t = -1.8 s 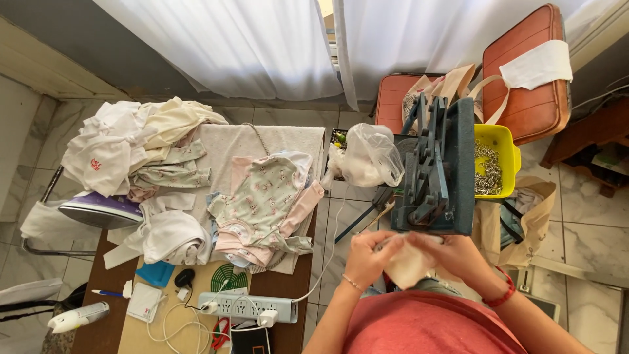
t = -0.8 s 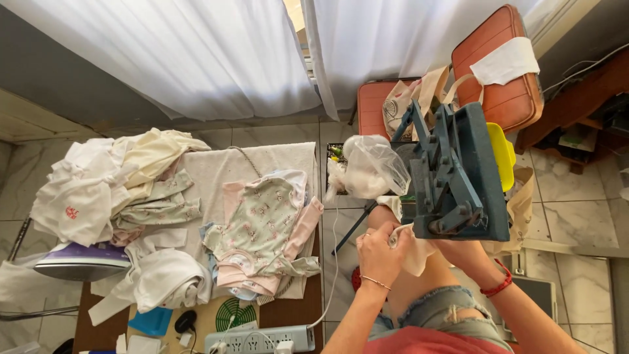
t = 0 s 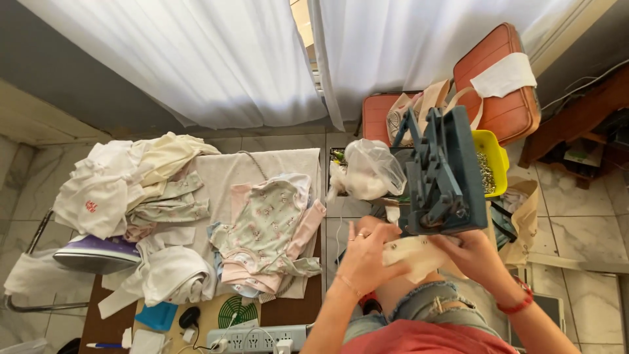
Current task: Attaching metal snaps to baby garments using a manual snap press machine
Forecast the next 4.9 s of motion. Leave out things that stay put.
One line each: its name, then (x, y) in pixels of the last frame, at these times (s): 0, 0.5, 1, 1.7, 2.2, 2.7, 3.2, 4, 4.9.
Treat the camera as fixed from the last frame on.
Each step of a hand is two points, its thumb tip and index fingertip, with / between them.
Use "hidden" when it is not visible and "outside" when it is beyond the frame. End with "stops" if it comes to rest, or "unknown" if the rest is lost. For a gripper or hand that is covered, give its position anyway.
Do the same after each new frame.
cream baby bodysuit with colorful print: (415, 258) (452, 288) (454, 257) (448, 267) (441, 266) (447, 263) (452, 260) (445, 261) (437, 266)
left hand: (406, 259)/(397, 235) (438, 280)/(441, 280) (473, 286)/(476, 285) (440, 285)/(451, 286) (434, 287)/(452, 286) (437, 285)/(457, 284) (442, 284)/(461, 283) (434, 281)/(455, 281) (427, 288)/(442, 283)
right hand: (436, 240)/(429, 234) (461, 298)/(476, 304) (446, 148)/(447, 147) (449, 162)/(445, 163) (420, 230)/(421, 225) (461, 195)/(450, 180) (473, 177)/(471, 180) (483, 174)/(478, 171) (429, 228)/(433, 227)

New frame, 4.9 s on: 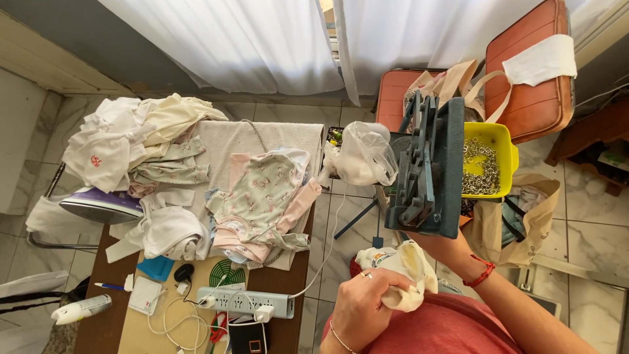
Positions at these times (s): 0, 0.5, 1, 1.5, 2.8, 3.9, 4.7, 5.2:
cream baby bodysuit with colorful print: (403, 271) (408, 270) (390, 291) (388, 295) (390, 282) (397, 236) (404, 248) (401, 247)
left hand: (389, 291)/(404, 289) (396, 286)/(400, 288) (385, 326)/(381, 344) (391, 338)/(380, 336) (386, 293)/(370, 292) (389, 222)/(387, 225) (384, 223)/(383, 225) (387, 241)/(393, 237)
right hand: (415, 225)/(419, 225) (417, 231)/(425, 228) (405, 309)/(407, 312) (398, 332)/(394, 319) (393, 284)/(392, 290) (422, 225)/(419, 220) (426, 235)/(407, 232) (390, 270)/(406, 254)

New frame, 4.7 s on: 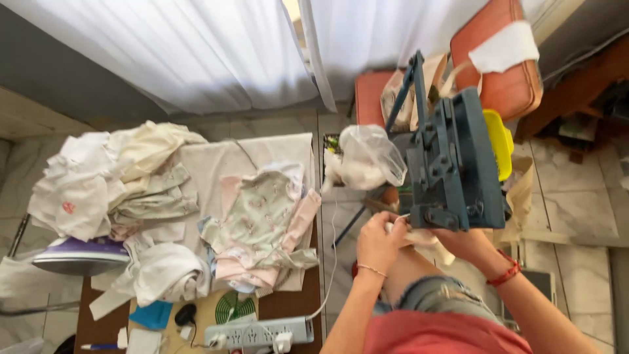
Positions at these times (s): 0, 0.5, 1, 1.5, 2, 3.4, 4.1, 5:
cream baby bodysuit with colorful print: (423, 239) (425, 238) (450, 247) (436, 238) (446, 244) (436, 267) (445, 261) (450, 264)
left hand: (401, 217)/(398, 219) (413, 235)/(416, 230) (448, 238)/(447, 242) (465, 261)/(437, 252) (464, 254)/(445, 250) (429, 316)/(427, 304) (436, 312)/(435, 301) (444, 315)/(440, 300)
right hand: (439, 223)/(420, 222) (416, 264)/(430, 244) (450, 260)/(454, 249) (454, 244)/(443, 231) (453, 245)/(443, 241) (463, 127)/(461, 132) (426, 215)/(416, 206) (471, 152)/(470, 154)

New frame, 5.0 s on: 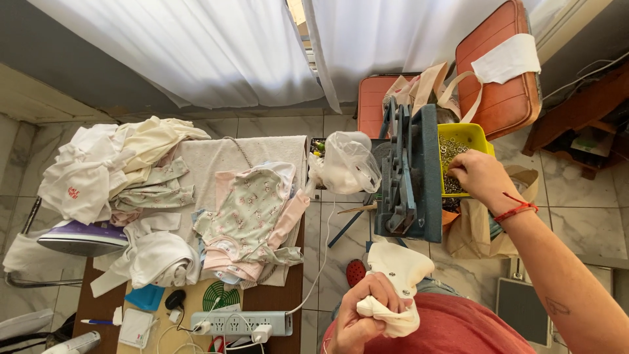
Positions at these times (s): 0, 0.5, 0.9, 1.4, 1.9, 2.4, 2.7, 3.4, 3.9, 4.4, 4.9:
cream baby bodysuit with colorful print: (397, 281) (397, 279) (389, 281) (390, 283) (398, 290) (419, 307) (406, 296) (420, 300) (407, 291) (404, 288) (428, 292)
left hand: (383, 329)/(382, 315) (383, 326)/(386, 312) (377, 329)/(381, 316) (377, 332)/(381, 317) outside (398, 319)/(418, 333) (485, 351)/(479, 330) (472, 314)/(476, 312) (465, 315)/(490, 318) (467, 321)/(483, 313) (468, 293)/(477, 294)
right hand: (452, 171)/(451, 173) (437, 194)/(430, 191) (421, 213)/(420, 214) (414, 233)/(419, 239) (389, 276)/(387, 270) (489, 322)/(482, 310) (509, 351)/(490, 336) (532, 338)/(506, 352) (520, 342)/(489, 353) (503, 352)/(501, 353) (540, 310)/(514, 303)

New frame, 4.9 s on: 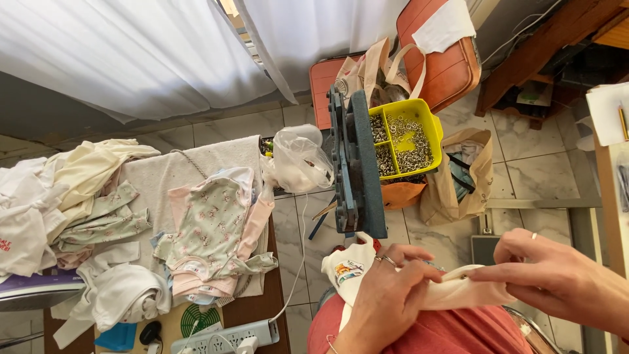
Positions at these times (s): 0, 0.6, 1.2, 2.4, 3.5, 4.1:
cream baby bodysuit with colorful print: (393, 280) (385, 283) (399, 285) (339, 258) (344, 253) (373, 266)
left hand: (429, 276)/(437, 275) (451, 286)/(443, 272) (427, 266)/(427, 265) (337, 223)/(338, 223) (340, 239)/(343, 237) (373, 257)/(375, 252)
right hand: (500, 276)/(475, 274) (504, 271)/(491, 271) (482, 254)/(455, 255) (372, 211)/(369, 210) (373, 237)/(363, 232) (394, 251)/(388, 250)

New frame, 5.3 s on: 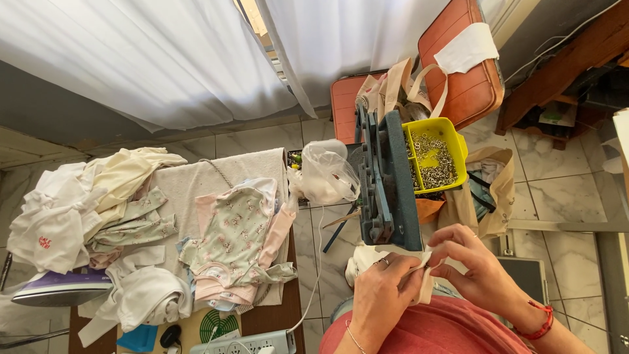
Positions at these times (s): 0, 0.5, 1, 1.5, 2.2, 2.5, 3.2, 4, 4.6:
cream baby bodysuit with colorful print: (398, 270) (407, 271) (406, 272) (402, 272) (406, 279) (409, 280) (410, 283) (413, 282) (408, 280)
left hand: (418, 270)/(417, 266) (421, 271)/(421, 268) (415, 265)/(412, 273) (410, 277)/(407, 281) (408, 276)/(411, 278) stops
right hand: (430, 269)/(432, 268) (432, 270)/(425, 248) (426, 258)/(421, 262) (401, 148)/(407, 155) (402, 147)/(408, 153) (399, 147)/(406, 153) (405, 146)/(407, 152) (403, 147)/(406, 153) (403, 168)/(405, 176)

